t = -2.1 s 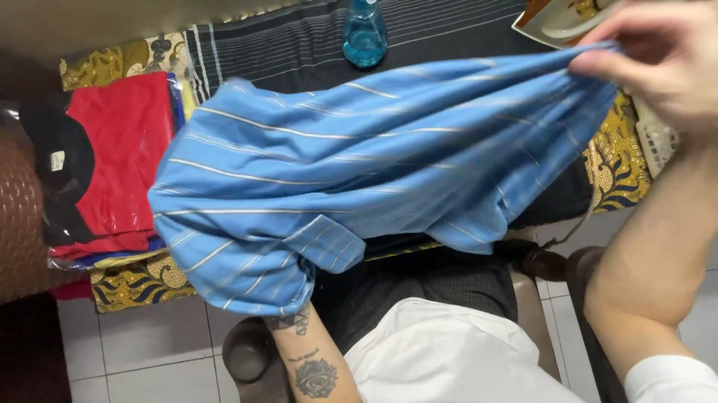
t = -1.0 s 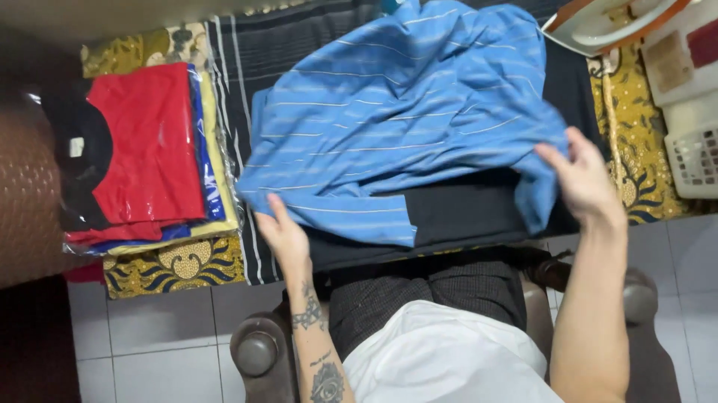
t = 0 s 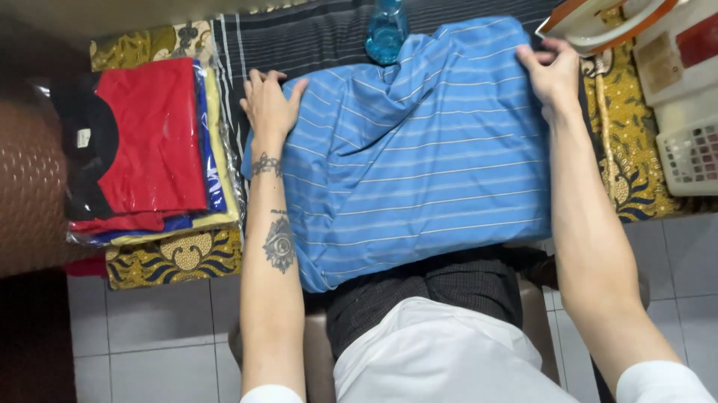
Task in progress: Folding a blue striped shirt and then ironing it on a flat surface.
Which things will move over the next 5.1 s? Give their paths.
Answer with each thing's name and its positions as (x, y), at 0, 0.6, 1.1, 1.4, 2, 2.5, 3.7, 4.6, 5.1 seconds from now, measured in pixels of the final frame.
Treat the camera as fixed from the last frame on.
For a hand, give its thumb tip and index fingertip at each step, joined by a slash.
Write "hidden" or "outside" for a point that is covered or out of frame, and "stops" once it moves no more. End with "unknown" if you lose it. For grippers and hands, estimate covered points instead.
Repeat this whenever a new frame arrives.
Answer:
blue striped shirt: (421, 162) (412, 159) (415, 183) (424, 184) (418, 187) (412, 187) (403, 168) (405, 166) (411, 165)
left hand: (303, 79)/(281, 77) (243, 88)/(246, 66) (251, 131)/(267, 127) (311, 112)/(289, 109) (262, 143)/(252, 156) (243, 129)/(235, 139) (218, 85)/(207, 79) (224, 78)/(214, 71) (249, 201)/(245, 210)
right hand: (518, 50)/(537, 47) (564, 41)/(573, 34) (542, 114)/(544, 99) (541, 98)/(548, 85) (554, 118)/(560, 108) (561, 96)/(566, 100) (589, 54)/(598, 46) (574, 65)/(579, 44) (564, 175)/(586, 170)

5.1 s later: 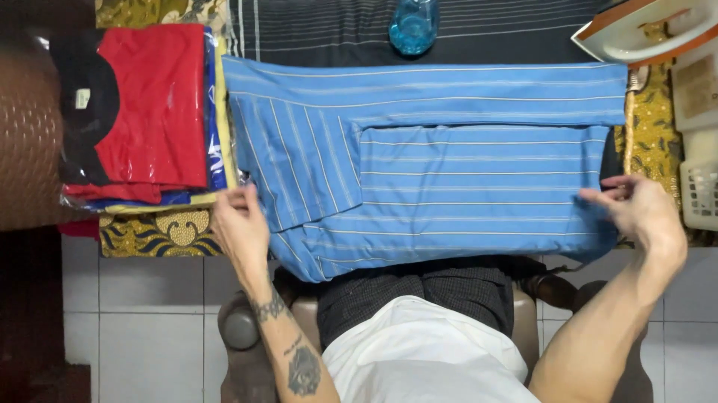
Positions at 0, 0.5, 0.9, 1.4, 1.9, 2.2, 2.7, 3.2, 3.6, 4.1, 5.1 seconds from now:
left hand: (253, 185)/(248, 193) (269, 206)/(263, 211) (267, 182)/(260, 188) (264, 190)/(250, 188) (229, 105)/(223, 100) (255, 121)/(237, 115) (249, 129)/(236, 126) (262, 89)/(244, 90) (242, 72)/(232, 72) (227, 58)/(214, 59) (577, 185)/(586, 155)
right hand: (580, 195)/(603, 191) (594, 190)/(617, 178) (599, 173)/(613, 165) (383, 202)/(365, 180) (353, 93)/(353, 94) (347, 122)/(349, 99) (348, 121)/(355, 103) (350, 87)/(356, 67) (609, 75)/(623, 71) (606, 85)/(625, 80) (604, 159)/(606, 158)

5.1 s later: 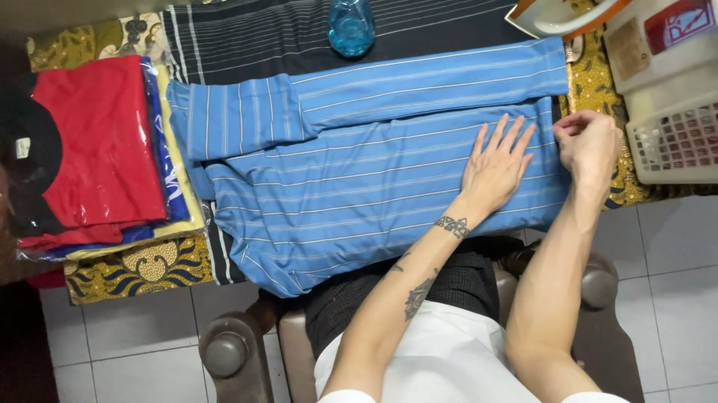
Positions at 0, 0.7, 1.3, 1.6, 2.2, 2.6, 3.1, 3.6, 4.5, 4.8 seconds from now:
blue striped shirt: (381, 162) (383, 165) (386, 161) (384, 165) (383, 176) (384, 180) (371, 140) (370, 140) (375, 140) (378, 142)
left hand: (530, 158)/(534, 128) (532, 163)/(536, 132) (446, 168)/(445, 150) (252, 233)/(224, 239) (232, 269)/(218, 274) (208, 282)/(205, 271) (233, 216)/(207, 203) (246, 189)/(239, 184) (196, 204)/(203, 211) (184, 215)/(191, 230)
right hand: (555, 130)/(556, 128) (538, 122)/(541, 125) (554, 173)/(580, 159) (572, 185)/(587, 194) (571, 226)/(597, 221) (580, 214)/(596, 203) (579, 180)/(574, 152) (547, 188)/(537, 157) (580, 142)/(588, 116) (588, 154)/(595, 129)

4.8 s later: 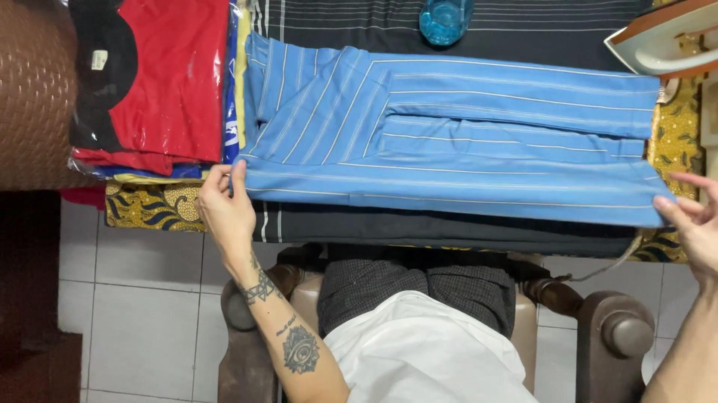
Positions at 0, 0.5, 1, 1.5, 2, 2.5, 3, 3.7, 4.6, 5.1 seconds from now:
left hand: (239, 162)/(241, 178) (247, 180)/(237, 187) (289, 143)/(273, 128) (292, 142)/(275, 139) (289, 144)/(269, 134) (266, 149)/(258, 149) (270, 137)/(268, 137) (274, 124)/(266, 111) (261, 185)/(235, 181) (253, 174)/(236, 175)
right hand: (652, 198)/(667, 174) (631, 207)/(647, 181) (487, 140)/(488, 121) (363, 90)/(357, 66) (341, 112)/(306, 79) (355, 163)/(358, 144) (363, 133)/(367, 138) (371, 132)/(375, 122) (468, 215)/(470, 187) (477, 221)/(479, 190)

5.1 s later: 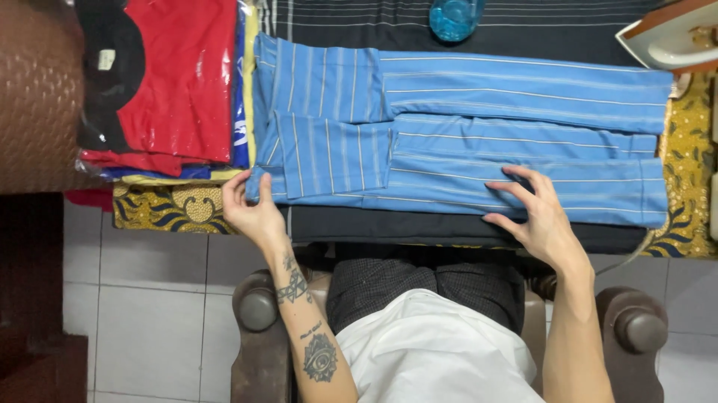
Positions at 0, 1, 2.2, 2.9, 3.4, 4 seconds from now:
blue striped shirt: (460, 134) (463, 138) (457, 135) (443, 139) (442, 136) (453, 136)
left hand: (263, 173)/(246, 175) (241, 178)/(234, 175) (429, 122)/(465, 80) (636, 89)/(644, 65) (498, 70)/(498, 61) (401, 84)/(386, 51)
right hand: (489, 220)/(491, 189) (645, 221)/(673, 220) (676, 93)/(681, 85) (654, 100)/(664, 90) (661, 83)/(663, 77) (681, 93)/(679, 80)

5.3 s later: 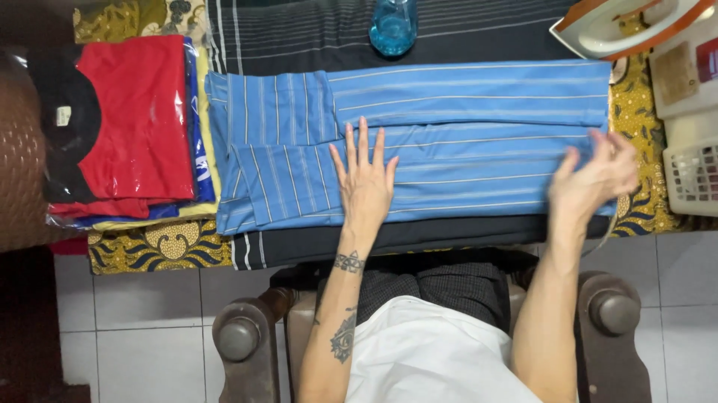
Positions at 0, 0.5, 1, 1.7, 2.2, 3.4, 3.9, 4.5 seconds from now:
left hand: (399, 158)/(385, 125) (430, 177)/(411, 134) (413, 194)/(396, 158) (391, 126)/(372, 87) (398, 119)/(408, 92) (390, 123)/(391, 91) (390, 114)/(396, 84) (389, 121)/(380, 83)
right hand: (570, 146)/(585, 133) (535, 170)/(561, 141) (462, 138)/(488, 100) (512, 79)/(524, 51) (400, 148)/(397, 140) (560, 121)/(565, 139) (389, 145)/(382, 132) (446, 117)/(455, 118)

